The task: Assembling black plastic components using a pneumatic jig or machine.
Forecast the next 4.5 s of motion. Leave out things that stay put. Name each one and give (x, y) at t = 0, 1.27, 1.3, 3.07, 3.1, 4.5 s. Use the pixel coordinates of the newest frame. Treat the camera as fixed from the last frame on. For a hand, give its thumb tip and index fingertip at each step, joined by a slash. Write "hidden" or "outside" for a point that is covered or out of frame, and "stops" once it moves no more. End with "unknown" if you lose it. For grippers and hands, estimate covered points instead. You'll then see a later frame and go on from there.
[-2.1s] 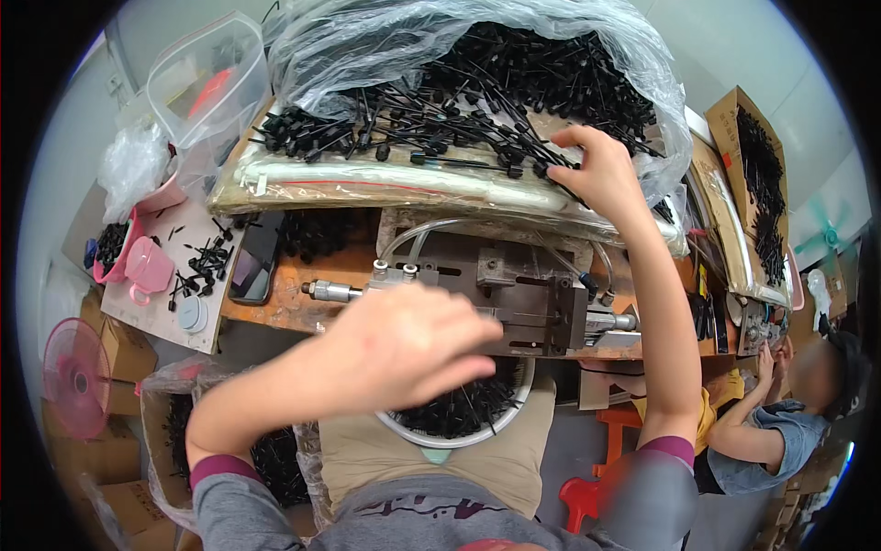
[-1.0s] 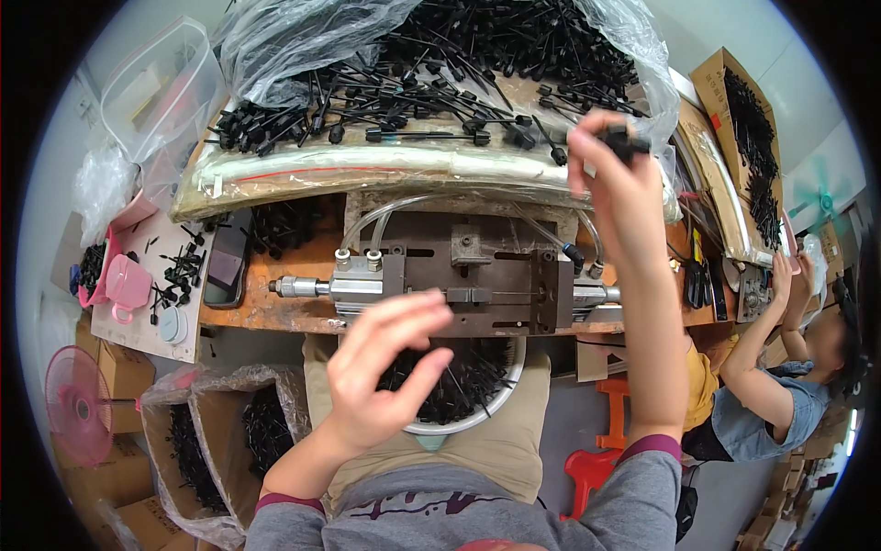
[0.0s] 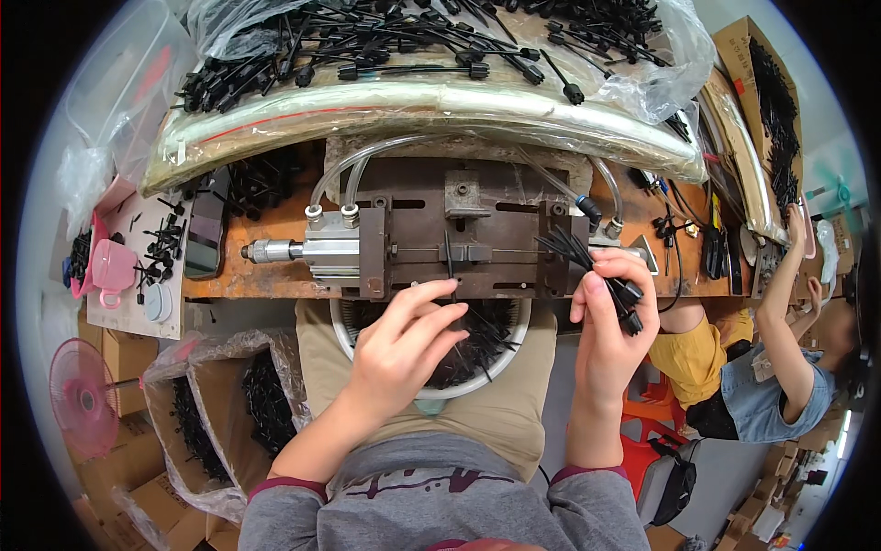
bunch of black plastic wands: (600, 275) (483, 336) (480, 336) (390, 344) (393, 344) (361, 366)
left hand: (458, 336)/(459, 310) (467, 316)/(514, 303) (462, 306)/(520, 303) (409, 326)/(438, 289) (414, 328)/(447, 294) (390, 357)/(398, 368)
right hand: (591, 278)/(599, 268) (479, 346)/(483, 324) (467, 349)/(470, 324) (449, 380)/(435, 346) (445, 387)/(426, 352) (440, 407)/(448, 403)

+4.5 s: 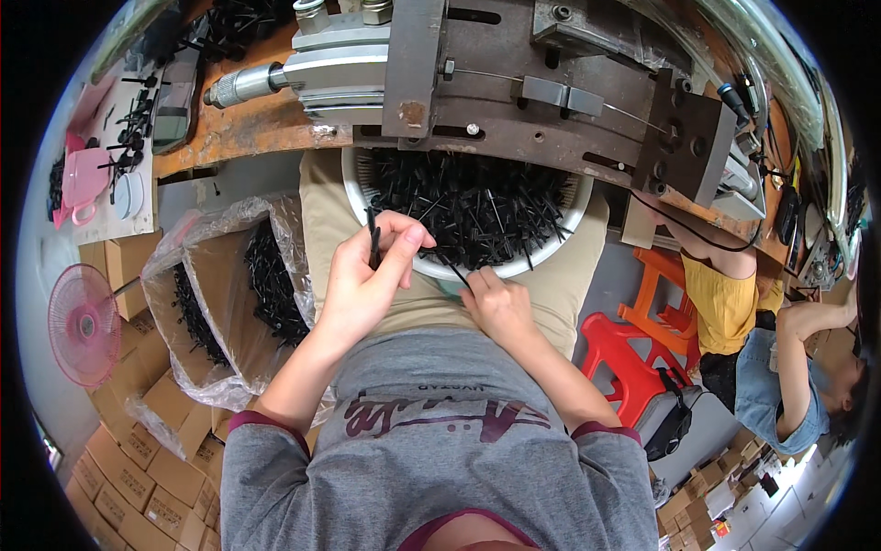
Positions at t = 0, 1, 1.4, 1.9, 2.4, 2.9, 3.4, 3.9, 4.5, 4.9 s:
bunch of black plastic wands: (374, 244) (405, 402) (410, 409) (409, 411) (406, 410) (415, 400) (266, 384) (352, 342) (415, 298) (499, 227)
black plastic wand with cap: (458, 275) (498, 329) (533, 296) (532, 299) (538, 286) (535, 279) (308, 268) (565, 229) hidden hidden
left hand: (416, 232)/(425, 247) (470, 371)/(492, 352) (478, 365)/(500, 346) (480, 364)/(501, 348) (481, 364)/(498, 344) (477, 349)/(496, 336) (344, 310)/(291, 297) (510, 288)/(514, 219) (385, 212)/(543, 194) (539, 166)/(615, 164)
right hand: (465, 292)/(475, 288) (581, 238)/(555, 239) (583, 251)/(548, 256) (577, 269)/(544, 268) (570, 268)/(542, 251) (680, 200)/(651, 175) unknown

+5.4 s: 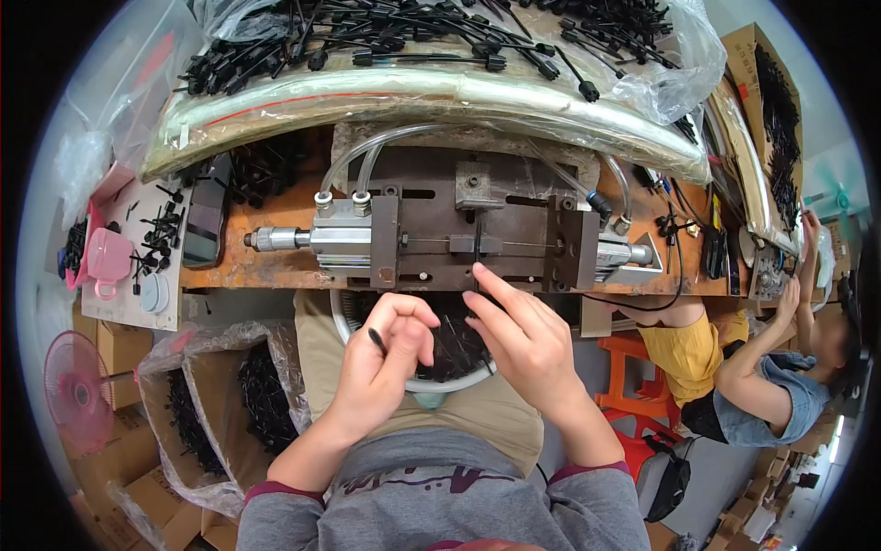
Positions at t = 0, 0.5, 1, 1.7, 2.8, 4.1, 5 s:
bunch of black plastic wands: hidden hidden hidden hidden (474, 49) (530, 3) outside
black plastic wand with cap: hidden (426, 298) (446, 303) (473, 238) hidden hidden hidden
left hand: (421, 327)/(429, 323) (412, 356)/(410, 288) (430, 377)/(437, 350) (467, 313)/(473, 291) (454, 412)/(458, 397) (449, 402)/(456, 390) (436, 381)/(445, 371)
right hand: (482, 323)/(477, 297) (477, 312)/(475, 289) (477, 310)/(475, 290) (457, 391)/(457, 363) (440, 60)/(462, 10) (530, 15)/outside (519, 7)/outside

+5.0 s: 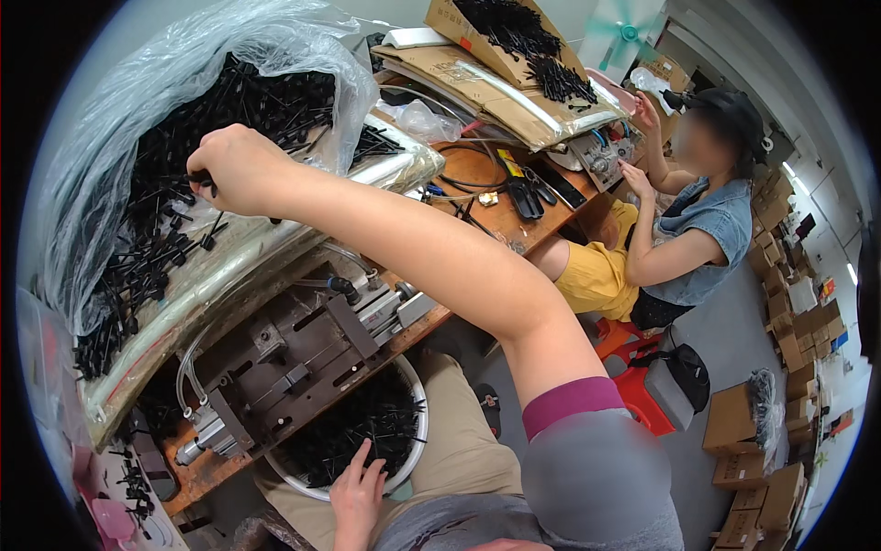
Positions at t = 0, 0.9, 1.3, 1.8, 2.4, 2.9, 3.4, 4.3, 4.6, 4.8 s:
bunch of black plastic wands: (202, 179) (237, 160) (300, 348) (370, 439) (385, 449) (370, 438) (371, 422) (391, 405) stops
black plastic wand with cap: hidden hidden hidden hidden hidden hidden (341, 424) (294, 375) stops
left hand: (382, 478)/(379, 467) (381, 485)/(348, 452) (317, 493)/(273, 468) (357, 487)/(354, 466) (382, 491)/(376, 475) (369, 483)/(361, 466) (354, 474)/(344, 455) (333, 426)/(317, 412) stops
right hand: (204, 193)/(199, 188) (211, 170)/(220, 167) (278, 370)/(279, 358) (354, 445)/(355, 442) (371, 445)/(368, 442) (359, 434)/(356, 430) (359, 419)/(353, 414) (373, 409)/(371, 404) stops

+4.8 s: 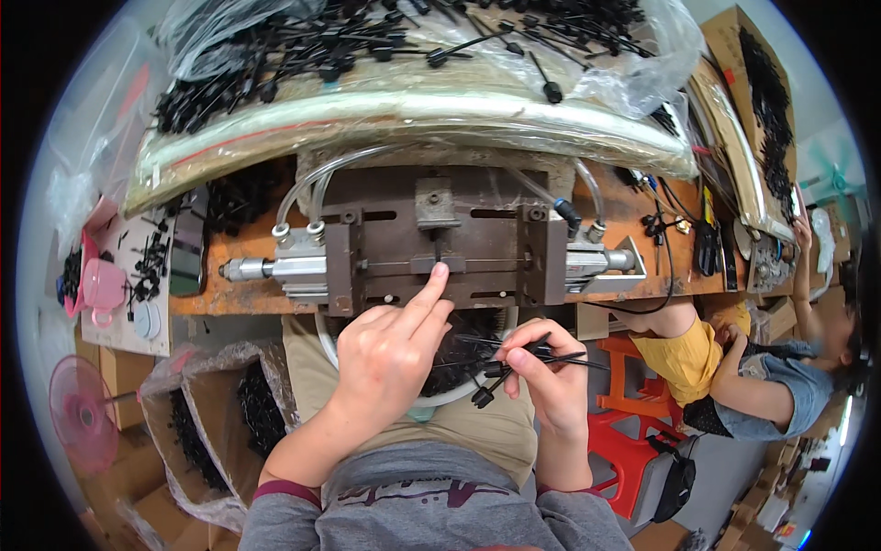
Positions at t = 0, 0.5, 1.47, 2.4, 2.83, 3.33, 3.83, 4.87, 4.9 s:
bunch of black plastic wands: (523, 360) (529, 362) (521, 352) (537, 351) (542, 348) (536, 355) (511, 354) (533, 349) (532, 348)
black plastic wand with cap: hidden hidden (492, 365) (439, 258) (434, 256) (434, 259) hidden hidden hidden
black plastic wand with cap: hidden hidden hidden hidden hidden hidden (490, 346) (488, 366) (488, 366)
left hand: (438, 331)/(439, 310) (440, 330)/(438, 310) (453, 422)/(466, 404) (442, 333)/(442, 308) (437, 329)/(435, 308) (438, 334)/(435, 318) (463, 414)/(476, 394) (463, 421)/(467, 402) (464, 420)/(467, 402)
right hand: (509, 352)/(509, 344) (512, 358)/(510, 351) (501, 352)/(491, 332) (519, 359)/(523, 344) (514, 349)/(521, 349) (500, 354)/(518, 355) (470, 353)/(486, 356) (507, 333)/(495, 339) (507, 333)/(495, 339)

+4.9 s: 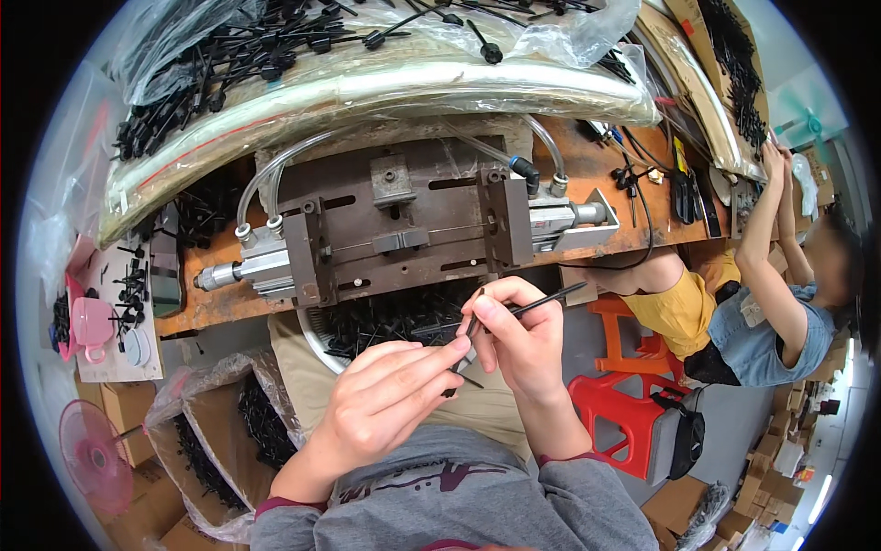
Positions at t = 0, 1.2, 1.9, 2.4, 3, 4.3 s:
bunch of black plastic wands: (509, 314) (515, 331) (501, 344) (481, 358) (458, 359) hidden
black plastic wand with cap: (467, 337) (403, 235) (400, 234) hidden hidden hidden
black plastic wand with cap: hidden hidden hidden hidden (354, 337) (362, 299)
black plastic wand with cap: hidden hidden hidden hidden (477, 312) (402, 231)
left hand: (450, 397)/(449, 377) (411, 313)/(410, 286) (413, 310)/(407, 286) (372, 323)/(384, 334) (403, 351)/(383, 309) (365, 372)/(349, 311)
right hand: (481, 301)/(471, 309) (477, 350)/(496, 308) (450, 365)/(477, 338) (427, 382)/(441, 335) (425, 390)/(448, 356) (429, 302)/(411, 281)

